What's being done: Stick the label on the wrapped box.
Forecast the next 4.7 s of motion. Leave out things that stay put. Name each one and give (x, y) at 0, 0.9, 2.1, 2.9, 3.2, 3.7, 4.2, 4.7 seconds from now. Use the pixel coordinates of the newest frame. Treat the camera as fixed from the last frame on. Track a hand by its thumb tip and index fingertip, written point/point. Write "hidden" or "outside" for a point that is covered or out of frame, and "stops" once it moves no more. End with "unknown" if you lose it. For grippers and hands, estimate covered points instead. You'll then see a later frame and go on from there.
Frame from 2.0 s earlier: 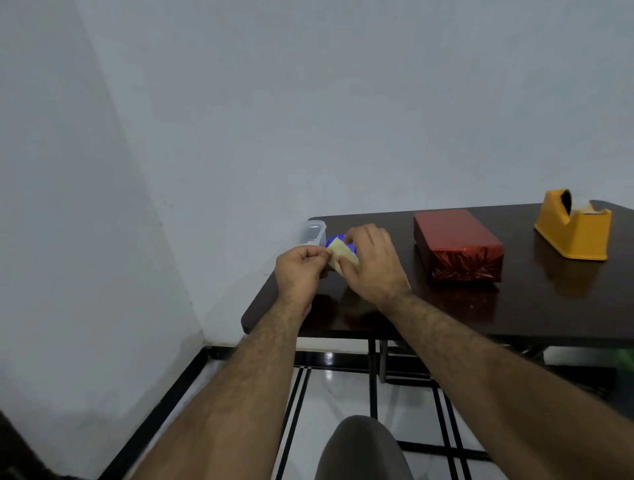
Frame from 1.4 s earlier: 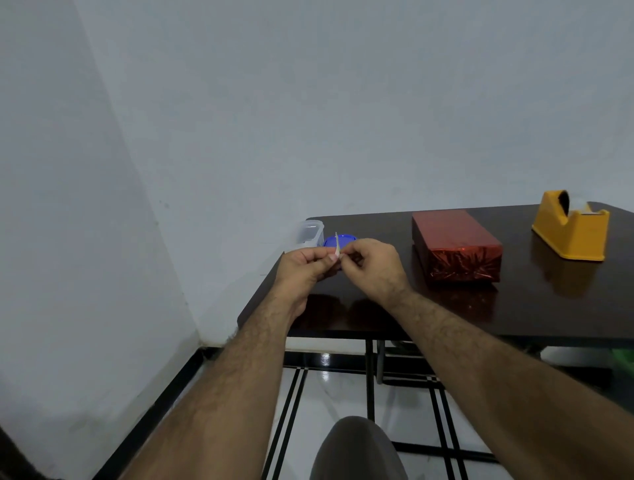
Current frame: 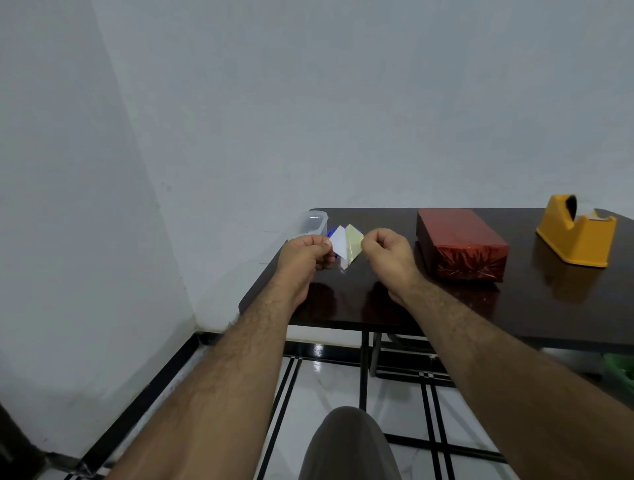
white label with decorative border: (339, 242) (351, 222) (439, 195) (449, 219) stops
pale yellow backing paper: (354, 242) (360, 277) stops
left hand: (327, 250)/(333, 251) (344, 236)/(344, 239) (414, 199)/(418, 201) (428, 213)/(423, 215) (424, 213)/(434, 208) (437, 219)/(436, 213) (383, 205)/(384, 198) (324, 237)/(277, 215)
right hand: (367, 246)/(365, 250) (362, 216)/(361, 235) (464, 194)/(468, 192) (470, 217)/(476, 215) (471, 214)/(462, 212) (470, 217)/(463, 214) (440, 208)/(423, 207) (330, 243)/(364, 239)

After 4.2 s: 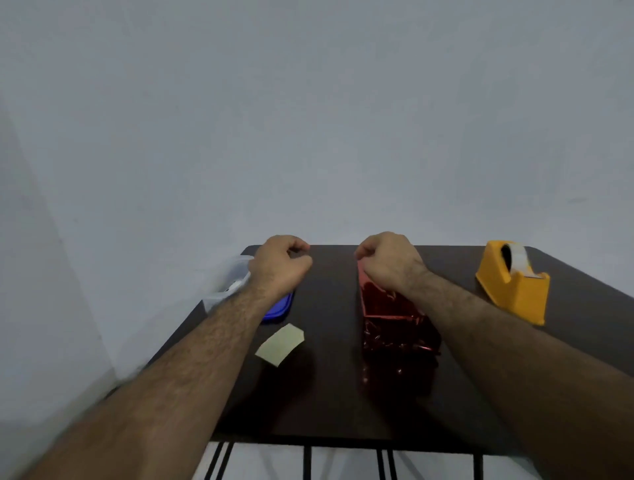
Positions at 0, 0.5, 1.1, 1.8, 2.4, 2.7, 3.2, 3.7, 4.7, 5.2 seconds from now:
clear plastic container: (228, 287) (230, 280) (229, 284) (231, 298) (242, 298) (249, 301) (250, 304) (249, 303) (242, 287) (253, 271)
blue plastic lid: (278, 307) (266, 291) (248, 253) (230, 274) (237, 274) (242, 276) (244, 278) (243, 278) (242, 263) (253, 250)
left hand: (311, 259)/(312, 251) (244, 295)/(188, 267) (249, 299)/(217, 292) (255, 306)/(220, 286) (249, 287)/(221, 268) (229, 278)/(225, 273) (227, 281)/(227, 272) (228, 280)/(223, 263) (218, 272)/(215, 269) (221, 257)/(230, 253)
right hand: (373, 263)/(356, 262) (253, 302)/(296, 291) (246, 252)/(264, 244) (228, 279)/(236, 277) (246, 260)/(246, 260) (246, 261)/(248, 253) (244, 264)/(238, 255) (243, 264)/(237, 254) (254, 265)/(264, 267) (271, 252)/(276, 252)

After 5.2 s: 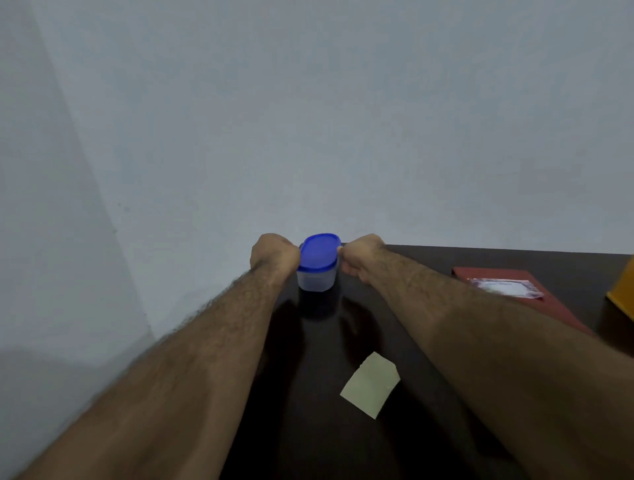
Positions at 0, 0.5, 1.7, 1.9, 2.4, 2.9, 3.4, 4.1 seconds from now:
white label with decorative border: (506, 288) (506, 288) (457, 245) stops
pale yellow backing paper: (371, 384) (371, 384) (371, 384) (371, 384) (371, 384) (371, 384) (371, 384) (365, 397)
red wrapped box: (522, 302) (522, 302) (471, 262) (468, 261) (472, 276) stops
yellow tape dispenser: (624, 290) (624, 290) (624, 290) (624, 290) (624, 290) outside outside outside
left hand: (285, 259)/(294, 254) (451, 272)/(435, 260) (456, 269)/(452, 265) (463, 260)/(438, 253) (596, 294)/(584, 267) outside outside (405, 381)/(372, 371)
right hand: (340, 254)/(344, 254) (521, 253)/(503, 239) (501, 269)/(485, 269) (510, 255)/(513, 262) outside outside outside (516, 370)/(512, 341)

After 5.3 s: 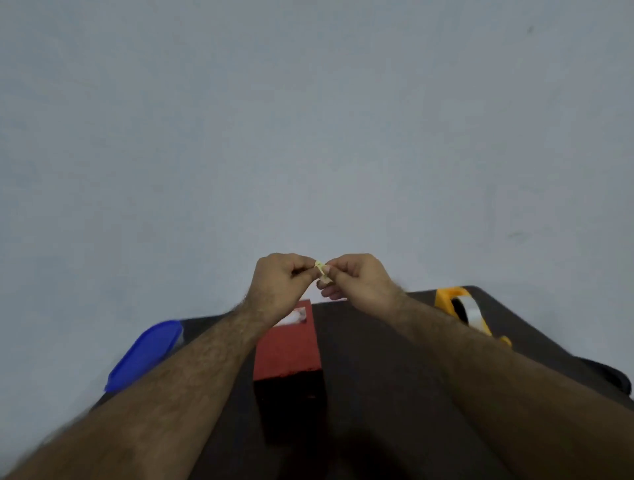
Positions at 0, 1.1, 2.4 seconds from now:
pale yellow backing paper: (322, 272) (422, 152) (616, 404)
left hand: (316, 269)/(320, 274) (433, 122)/(425, 115) (630, 383)/(623, 382)
right hand: (327, 269)/(321, 275) (439, 110)/(433, 111) outside

